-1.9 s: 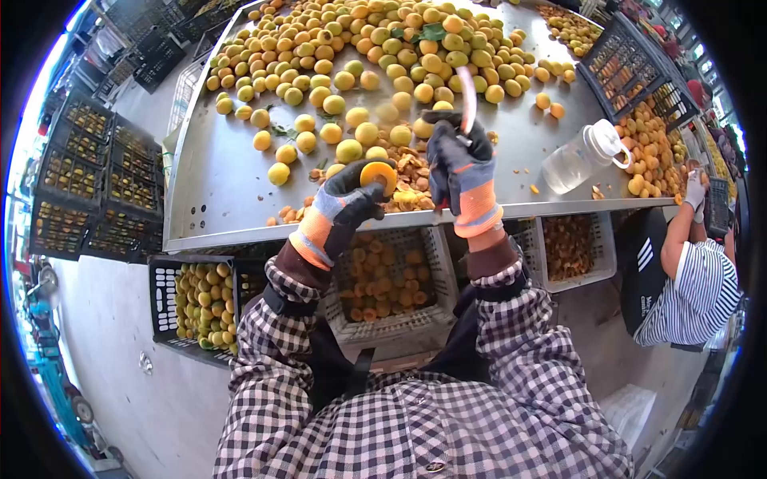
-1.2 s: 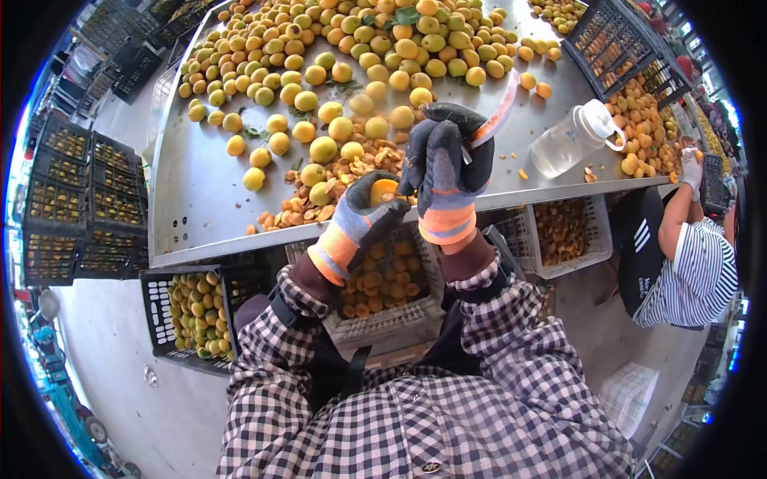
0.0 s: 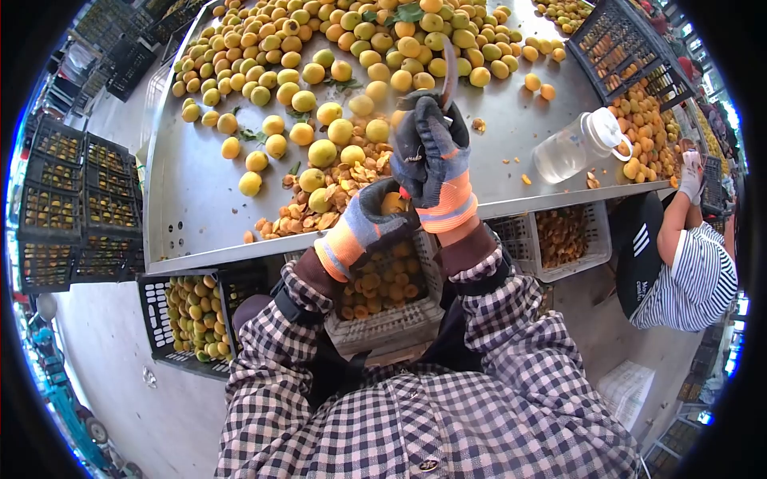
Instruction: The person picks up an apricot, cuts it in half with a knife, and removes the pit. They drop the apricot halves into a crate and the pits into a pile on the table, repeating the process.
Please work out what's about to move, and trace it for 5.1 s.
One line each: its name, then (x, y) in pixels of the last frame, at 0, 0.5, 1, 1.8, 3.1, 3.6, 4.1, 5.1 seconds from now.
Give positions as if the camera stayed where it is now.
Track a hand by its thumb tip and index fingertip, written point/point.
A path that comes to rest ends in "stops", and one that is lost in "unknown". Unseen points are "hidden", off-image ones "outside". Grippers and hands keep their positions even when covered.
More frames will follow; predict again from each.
curved knife with red handle: (443, 110) (455, 102) (390, 116) (437, 134) (361, 185) (420, 146) (437, 128) (436, 117)
orange apricot half: (393, 204) (386, 193) (392, 216) (389, 204) hidden (367, 243) hidden hidden
left hand: (418, 219)/(418, 190) (418, 206)/(400, 175) (407, 227)/(409, 192) (411, 215)/(407, 184) (369, 207)/(360, 143) (373, 246)/(392, 202) (345, 185)/(352, 163) (323, 141)/(326, 113)
right hand: (426, 107)/(410, 103) (435, 92)/(424, 95) (378, 131)/(365, 135) (427, 120)/(426, 125) (371, 198)/(359, 178) (417, 166)/(420, 148) (439, 135)/(447, 123) (440, 131)/(448, 120)

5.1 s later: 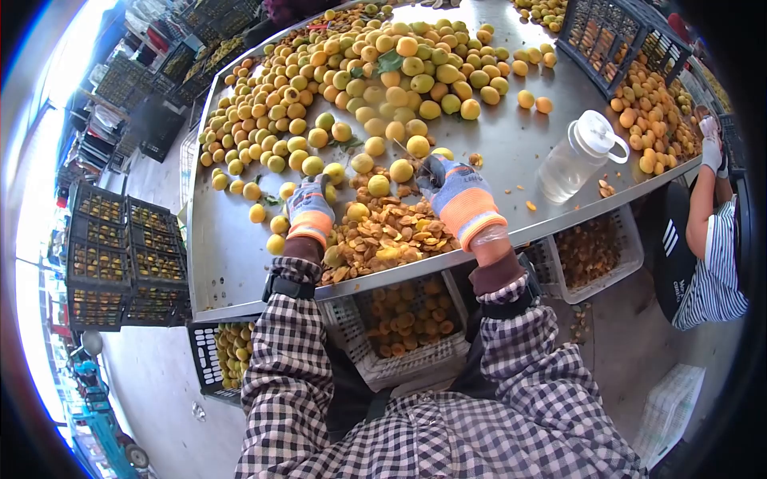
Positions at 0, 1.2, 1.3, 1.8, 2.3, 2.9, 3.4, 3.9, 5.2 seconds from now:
curved knife with red handle: (417, 168) (356, 223) (353, 224) (353, 236) (348, 233) (352, 232) (353, 231) (360, 233) (400, 201)
yellow apricot: hidden (331, 214) (323, 220) (328, 232) (326, 233) (325, 238) (330, 229) (344, 225) (341, 249)
left hand: (331, 202)/(330, 176) (355, 231)/(333, 196) (348, 238)/(325, 204) (341, 251)/(330, 206) (321, 243)/(337, 213) (315, 240)/(340, 218) (317, 229)/(347, 218) (320, 218)/(346, 216) (356, 259)/(354, 229)
right hand: (421, 181)/(430, 168) (370, 244)/(368, 227) (369, 246)/(365, 227) (366, 259)/(359, 236) (356, 257)/(354, 241) (355, 262)/(356, 244) (362, 256)/(358, 246) (366, 251)/(368, 231) (370, 220)/(363, 203)

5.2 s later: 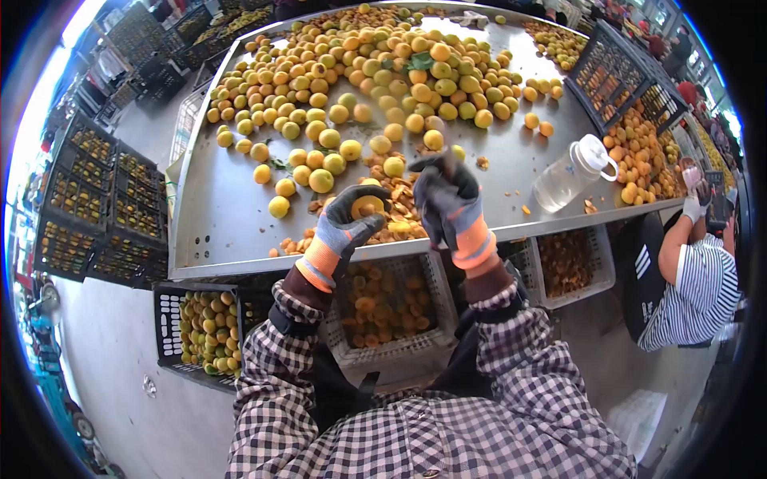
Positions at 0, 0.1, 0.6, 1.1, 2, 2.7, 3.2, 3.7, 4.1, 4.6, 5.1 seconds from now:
curved knife with red handle: (448, 165) (478, 165) (484, 158) (445, 154) (450, 164) (489, 129) (498, 126) (503, 127) (432, 148) (366, 191) (359, 209)
yellow apricot: (368, 210) (388, 221) (406, 228) (404, 226) (406, 212) (390, 239) hidden hidden hidden hidden hidden
yellow apricot: (434, 140) (434, 140) (434, 140) (434, 140) (434, 140) (434, 140) (434, 140) (434, 125) (391, 154) (334, 190) (332, 207)
left hand: (382, 220)/(383, 193) (402, 230)/(405, 204) (422, 238)/(420, 217) (417, 232)/(415, 210) (403, 219)/(410, 198) (398, 223)/(410, 226) (398, 192)/(406, 183) (422, 148)/(444, 131) (387, 158)/(394, 135) (357, 209)/(344, 169) (350, 228)/(347, 190)
right hand: (418, 177)/(412, 162) (458, 155)/(449, 152) (459, 156)/(452, 146) (425, 158)/(423, 152) (443, 151)/(435, 163) (479, 127)/(472, 130) (483, 125)/(481, 123) (490, 127)/(487, 127) (426, 162)/(427, 157) (376, 211)/(377, 197) (371, 227)/(365, 208)

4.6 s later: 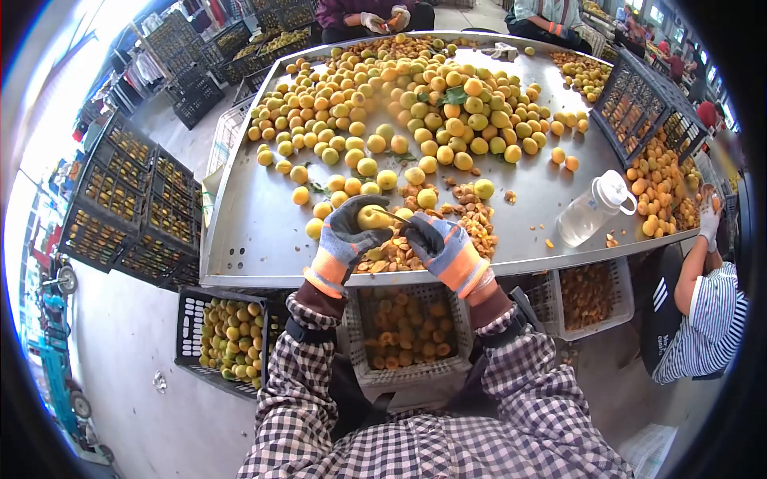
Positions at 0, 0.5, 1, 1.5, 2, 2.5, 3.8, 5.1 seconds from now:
curved knife with red handle: (401, 220) (394, 237) (402, 233) (399, 233) (399, 230) (399, 224) (407, 224) (440, 218)
yellow apricot: (373, 218) (369, 234) (378, 228) (380, 224) (382, 222) (391, 214) (395, 212) (399, 270)
left hand: (393, 237)/(383, 199) (385, 253)/(384, 219) (389, 246)/(390, 209) (397, 243)/(385, 202) (391, 229)/(387, 204) (376, 202)/(407, 215) (399, 212)/(403, 200) (399, 271)/(418, 245)
right hand: (409, 239)/(412, 227) (403, 254)/(400, 236) (415, 254)/(410, 237) (404, 257)/(403, 239) (399, 255)/(398, 239) (401, 252)/(398, 244) (408, 240)/(413, 212) (423, 230)/(417, 205)

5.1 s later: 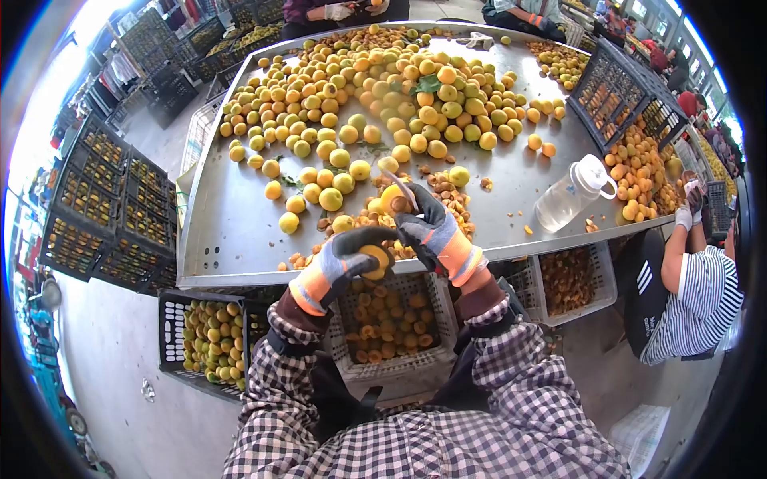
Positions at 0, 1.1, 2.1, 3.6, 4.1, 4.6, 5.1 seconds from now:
curved knife with red handle: (413, 206) (473, 197) (455, 189) (468, 160) (384, 210) (379, 217) (378, 226)
yellow apricot: (374, 261) (397, 238) (403, 227) hidden hidden hidden hidden
yellow apricot: (325, 178) (325, 178) (325, 178) hidden (349, 201) (350, 211) (349, 222)
left hand: (374, 262)/(392, 235) (413, 247)/(410, 228) (413, 225)/(411, 213) (309, 178)/(317, 165) (349, 211)/(354, 190) (345, 218)/(358, 194) (354, 235)/(364, 208)
right hand: (397, 219)/(390, 194) (440, 184)/(445, 163) (452, 170)/(445, 176) (453, 159)/(444, 159) (384, 232)/(382, 222) (388, 239)/(384, 222) (385, 252)/(376, 239)

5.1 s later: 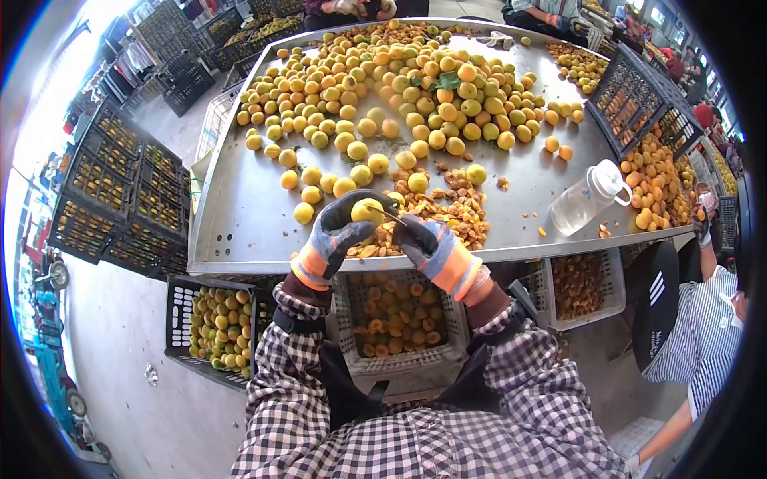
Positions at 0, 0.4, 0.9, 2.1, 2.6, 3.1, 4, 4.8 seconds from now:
curved knife with red handle: (395, 219) (391, 225) (385, 220) (394, 218) (400, 214) hidden hidden (429, 207)
yellow apricot: (367, 213) (365, 218) (369, 214) (382, 212) (386, 208) (395, 215) (393, 215) (380, 209)
left hand: (372, 226)/(383, 200) (369, 228)/(376, 203) (359, 215)/(384, 201) (386, 217)/(391, 201) (384, 207)/(399, 207) (404, 226)/(401, 204) (397, 211)/(397, 203) (373, 214)/(377, 182)
right hand: (401, 245)/(393, 232) (386, 253)/(379, 237) (382, 246)/(385, 228) (389, 245)/(395, 229) (392, 243)/(397, 229) (404, 235)/(410, 210) (394, 239)/(402, 203) (409, 215)/(411, 187)

